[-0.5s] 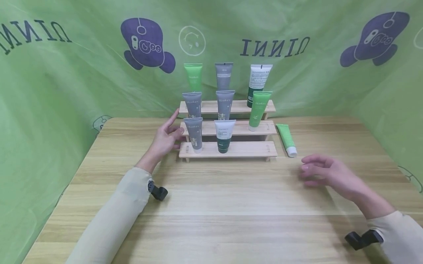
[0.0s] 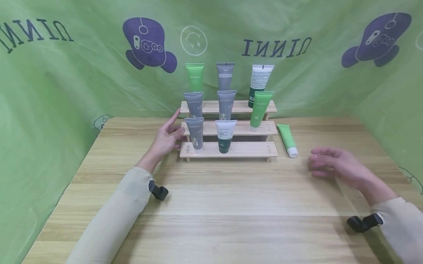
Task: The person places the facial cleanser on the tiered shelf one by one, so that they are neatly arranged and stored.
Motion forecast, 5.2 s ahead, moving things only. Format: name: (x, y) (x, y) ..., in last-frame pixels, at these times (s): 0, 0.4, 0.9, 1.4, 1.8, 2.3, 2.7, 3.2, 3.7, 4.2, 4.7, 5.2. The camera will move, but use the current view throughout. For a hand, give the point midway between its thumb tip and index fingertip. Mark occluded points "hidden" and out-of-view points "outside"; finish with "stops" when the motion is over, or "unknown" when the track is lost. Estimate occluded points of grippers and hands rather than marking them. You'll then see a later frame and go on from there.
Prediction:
green facial cleanser tube with white cap: (288, 140) (288, 140) (288, 140) (288, 140) (287, 140) (287, 140) (288, 140) (291, 138) (295, 141) (297, 147) (289, 148) hidden
right hand: (315, 158) (310, 147) (303, 135) (293, 134) (291, 135) (291, 136) (291, 137) (293, 136) (299, 137) (301, 145) (292, 146) unknown

